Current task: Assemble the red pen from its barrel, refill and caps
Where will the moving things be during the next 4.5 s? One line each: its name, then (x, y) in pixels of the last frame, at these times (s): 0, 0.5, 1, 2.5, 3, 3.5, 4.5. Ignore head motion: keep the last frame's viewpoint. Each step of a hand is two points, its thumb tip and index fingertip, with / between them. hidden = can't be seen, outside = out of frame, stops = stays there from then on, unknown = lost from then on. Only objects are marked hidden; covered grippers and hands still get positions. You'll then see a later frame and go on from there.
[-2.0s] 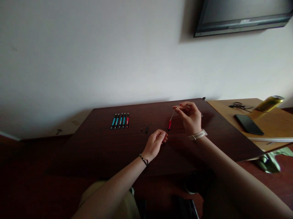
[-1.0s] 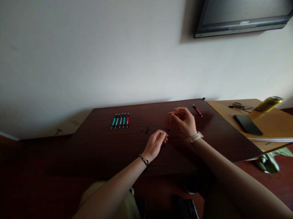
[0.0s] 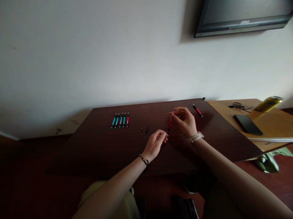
black pen grip cap with silver tip: (147, 130) (147, 130) (147, 130) (155, 122) (163, 126) (179, 111) (174, 107)
left hand: (166, 132)/(168, 137) (166, 132)/(168, 137) (166, 132)/(168, 137) (155, 124)/(154, 127) (165, 130)/(165, 131) (166, 132)/(167, 131) (170, 136)/(172, 133)
right hand: (172, 115)/(175, 111) (171, 117)/(174, 112) (170, 118)/(173, 112) (181, 114)/(179, 112) (165, 127)/(163, 124) (182, 111)/(181, 109) (176, 106)/(176, 105)

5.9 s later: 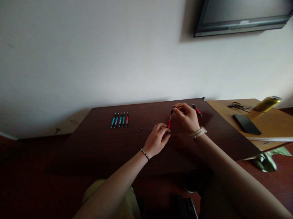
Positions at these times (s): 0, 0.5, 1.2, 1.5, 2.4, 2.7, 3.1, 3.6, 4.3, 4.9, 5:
black pen grip cap with silver tip: (173, 110) (171, 116) stops
left hand: (169, 135)/(171, 133) (169, 136)/(171, 133) (170, 138)/(173, 131) (170, 139)/(173, 131) (170, 139)/(172, 129) (170, 139)/(173, 129) (170, 139)/(172, 130) (170, 139)/(171, 130) (170, 139)/(172, 130) (171, 129)/(172, 125) (172, 127)/(173, 125)
right hand: (174, 109)/(174, 108) (172, 114)/(172, 113) (171, 116)/(171, 116) stops

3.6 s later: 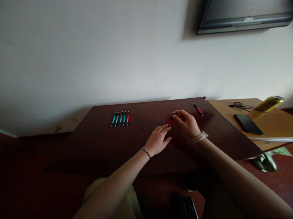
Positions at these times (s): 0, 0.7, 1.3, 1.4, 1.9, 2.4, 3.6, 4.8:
red pen barrel: (170, 123) (170, 124) (170, 123) (171, 122) (172, 122) (172, 122) (153, 129) (166, 123)
black pen grip cap with silver tip: (172, 116) (172, 116) (172, 116) (172, 116) (173, 116) (176, 114) (165, 125) (172, 121)
left hand: (171, 137)/(173, 129) (171, 137)/(173, 128) (172, 128)/(173, 123) (173, 126)/(174, 124) (173, 125)/(175, 124) (175, 127)/(173, 124) (156, 131)/(157, 127) (151, 136)/(147, 129)
right hand: (174, 116)/(172, 114) (173, 117)/(172, 115) (173, 117)/(172, 115) (173, 117)/(172, 116) (174, 116)/(172, 115) (175, 114)/(174, 112) (164, 126)/(164, 125) (172, 121)/(170, 121)

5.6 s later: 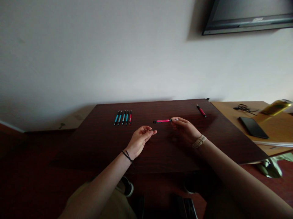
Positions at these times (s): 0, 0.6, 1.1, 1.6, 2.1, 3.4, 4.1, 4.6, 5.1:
red pen barrel: (162, 121) (161, 123) (160, 124) (160, 125) (158, 127) stops
black pen grip cap with silver tip: (173, 120) (172, 121) (171, 121) (171, 122) (169, 124) (170, 126) stops
left hand: (153, 132)/(150, 130) (149, 130)/(147, 129) (146, 128)/(147, 127) (149, 131)/(148, 124) (152, 131)/(154, 124) (149, 130)/(149, 127) (150, 130)/(151, 128) (149, 128)/(148, 128) (148, 126)/(148, 129)
right hand: (173, 120)/(172, 121) (172, 121)/(172, 122) (171, 122)/(171, 123) (171, 123)/(170, 123) (169, 125)/(168, 124) (170, 127)/(169, 127) (170, 126)/(170, 128) (170, 124)/(171, 132) (170, 125)/(171, 131)

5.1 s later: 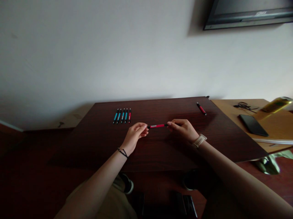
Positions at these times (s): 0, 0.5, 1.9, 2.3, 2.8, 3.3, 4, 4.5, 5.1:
left hand: (147, 125)/(147, 127) (148, 126)/(147, 125) (148, 127)/(147, 131) (149, 129)/(146, 128) (148, 126)/(148, 131) (149, 128)/(147, 130) (150, 128)/(149, 127) (150, 128)/(151, 127) (156, 135)/(156, 132)
right hand: (169, 123)/(169, 130) (168, 123)/(169, 129) (168, 123)/(169, 129) (169, 122)/(170, 130) (169, 122)/(170, 130) (169, 121)/(170, 130) (168, 123)/(169, 130) (167, 126)/(168, 131) (166, 124)/(165, 125)

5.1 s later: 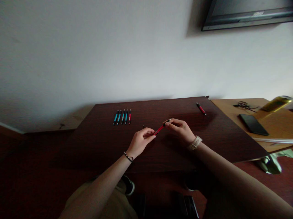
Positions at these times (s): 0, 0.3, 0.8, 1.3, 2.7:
red pen barrel: (158, 131) (162, 129) (168, 124) (168, 122) (164, 122)
black pen grip cap with silver tip: (167, 122) (168, 118) (171, 115) (171, 113) (165, 117)
left hand: (156, 136)/(156, 133) (158, 138)/(159, 135) (157, 137)/(159, 136) (156, 136)/(158, 136) (142, 126)/(143, 123)
right hand: (166, 124)/(165, 126) (164, 123)/(162, 124) (167, 118)/(167, 121) (167, 117)/(167, 119) (162, 125)/(162, 125)

